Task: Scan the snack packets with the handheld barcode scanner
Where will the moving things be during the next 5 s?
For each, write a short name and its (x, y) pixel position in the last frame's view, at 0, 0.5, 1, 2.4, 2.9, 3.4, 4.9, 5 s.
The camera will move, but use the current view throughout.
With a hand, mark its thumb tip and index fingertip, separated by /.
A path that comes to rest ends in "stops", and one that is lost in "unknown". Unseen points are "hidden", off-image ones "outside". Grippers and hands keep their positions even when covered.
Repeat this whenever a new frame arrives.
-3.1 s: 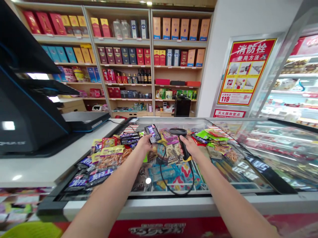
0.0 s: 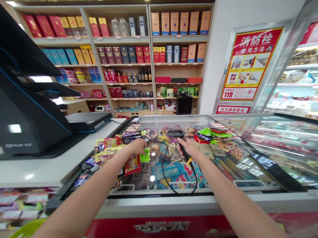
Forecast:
black and yellow barcode scanner: (180, 143) (183, 144) (182, 151) (191, 142) (226, 133) (238, 138) (184, 143) (184, 143)
bright green snack packet: (145, 155) (161, 139) (159, 140) (168, 135) (204, 124) hidden (238, 135) (238, 135)
red-bordered snack packet: (133, 164) (133, 164) (133, 164) (133, 164) (133, 164) (133, 164) hidden (159, 158)
left hand: (148, 153)/(145, 152) (157, 130)/(158, 131) (157, 131)/(157, 131) (163, 128)/(163, 130) (198, 118)/(197, 119) (214, 125)/(212, 127) unknown
right hand: (175, 139)/(178, 142) (181, 142)/(182, 145) (179, 153)/(181, 155) (187, 140)/(187, 143) (223, 126)/(220, 132) (235, 131)/(231, 136) (180, 139)/(183, 144) (180, 139)/(182, 143)

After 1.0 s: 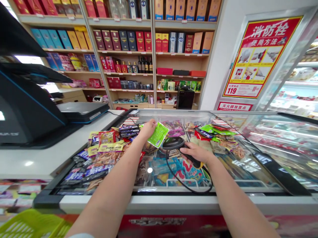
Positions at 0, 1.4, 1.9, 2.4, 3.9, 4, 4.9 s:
black and yellow barcode scanner: (182, 148) (192, 139) (230, 130) (243, 137) (185, 139) stops
bright green snack packet: (158, 135) (167, 130) (206, 120) hidden (240, 134) stops
red-bordered snack packet: (141, 157) (141, 157) (141, 157) (141, 157) hidden (156, 154) (164, 122)
left hand: (156, 125)/(156, 125) (162, 123)/(163, 124) (200, 113)/(199, 114) (217, 121)/(215, 124) unknown
right hand: (179, 150)/(181, 152) (188, 136)/(188, 140) (228, 123)/(224, 130) (241, 129)/(235, 134) (181, 135)/(183, 140) (180, 135)/(183, 140) (180, 138)/(184, 143)

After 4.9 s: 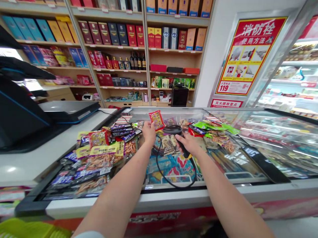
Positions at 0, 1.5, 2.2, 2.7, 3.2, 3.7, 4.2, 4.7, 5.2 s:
black and yellow barcode scanner: (178, 138) (228, 137) (174, 133) (168, 137) (164, 140) (174, 132) (180, 137) (181, 136) (217, 133)
red-bordered snack packet: (157, 120) hidden (241, 153) stops
black and purple snack packet: (133, 135) (133, 135) (133, 135) (131, 135) (136, 132) (150, 124) (156, 127) (157, 126) (201, 132)
left hand: (153, 122)/(152, 124) (220, 129)/(219, 128) (136, 130)/(134, 133) (131, 140)/(125, 138) (128, 130)/(127, 129) (144, 123)/(143, 123) (149, 126)/(149, 126) (150, 125)/(149, 125) (195, 132)/(193, 131)
right hand: (173, 135)/(178, 141) (227, 132)/(225, 138) (170, 128)/(173, 133) (163, 134)/(166, 139) (159, 139)/(164, 144) (170, 129)/(174, 134) (175, 133)/(179, 139) (176, 131)/(180, 137) (213, 126)/(212, 131)

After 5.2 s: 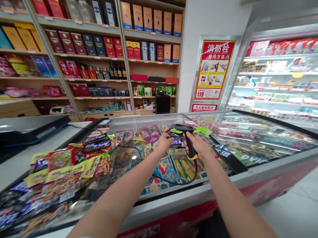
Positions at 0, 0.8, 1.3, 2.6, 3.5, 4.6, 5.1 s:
black and yellow barcode scanner: (188, 138) (165, 139) (151, 146) (151, 148) (167, 147) (210, 141) (198, 142)
black and purple snack packet: (176, 139) (200, 158) stops
black and purple snack packet: hidden hidden (103, 149) (121, 140) (143, 137) (199, 149) (201, 151)
left hand: (173, 138)/(172, 138) (118, 137)/(115, 137) unknown
right hand: (184, 132)/(184, 137) (161, 134)/(164, 140) (146, 142)/(151, 148) (145, 145)/(149, 149) (163, 143)/(166, 147) (208, 134)/(206, 139) (197, 136)/(196, 142)

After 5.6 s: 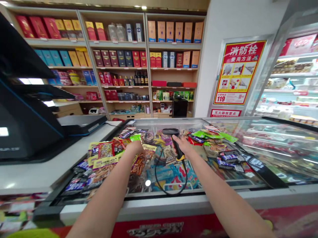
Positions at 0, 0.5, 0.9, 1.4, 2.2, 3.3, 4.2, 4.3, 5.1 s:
black and yellow barcode scanner: (175, 140) (171, 145) (169, 147) (168, 148) (221, 144) (169, 146) (169, 148) stops
yellow-topped clear snack packet: (148, 152) (146, 135) (144, 134) (147, 134) (209, 143) (197, 153) stops
bright green snack packet: (136, 138) (136, 138) (136, 138) (136, 138) (136, 138) (140, 139) (149, 136) (149, 136) (152, 135)
left hand: (144, 154)/(140, 149) (143, 136)/(141, 136) (141, 136)/(139, 136) (145, 136)/(142, 137) (199, 140)/(195, 138) (145, 146)/(144, 145) (144, 134)/(144, 135) (143, 134)/(144, 135) (147, 134)/(148, 135)
right hand: (171, 135)/(173, 140) (167, 140)/(170, 146) (165, 144)/(168, 150) (164, 143)/(167, 149) (216, 138)/(218, 145) (165, 142)/(168, 148) (164, 145)/(168, 149) stops

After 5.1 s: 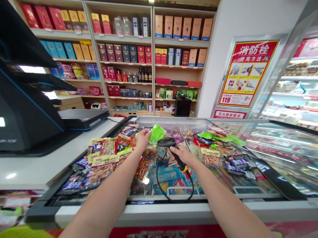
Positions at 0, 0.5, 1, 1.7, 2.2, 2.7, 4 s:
black and yellow barcode scanner: (173, 150) (211, 147) (224, 150) (173, 145) (177, 146) (177, 148) (213, 146)
bright green snack packet: (157, 134) (196, 139) (212, 148) (215, 154) (215, 154) (215, 154) hidden
yellow-topped clear snack packet: hidden hidden hidden (142, 136) (150, 147) (151, 137) (190, 133)
left hand: (150, 132)/(151, 133) (189, 135)/(188, 136) (201, 140)/(201, 138) (153, 139)/(150, 137) (153, 149)/(146, 145) (145, 134)/(145, 134) (184, 130)/(184, 130)
right hand: (168, 147)/(172, 151) (206, 142)/(208, 148) (220, 145)/(219, 150) (169, 140)/(171, 147) (172, 142)/(175, 148) (171, 144)/(173, 149) (209, 140)/(210, 147)

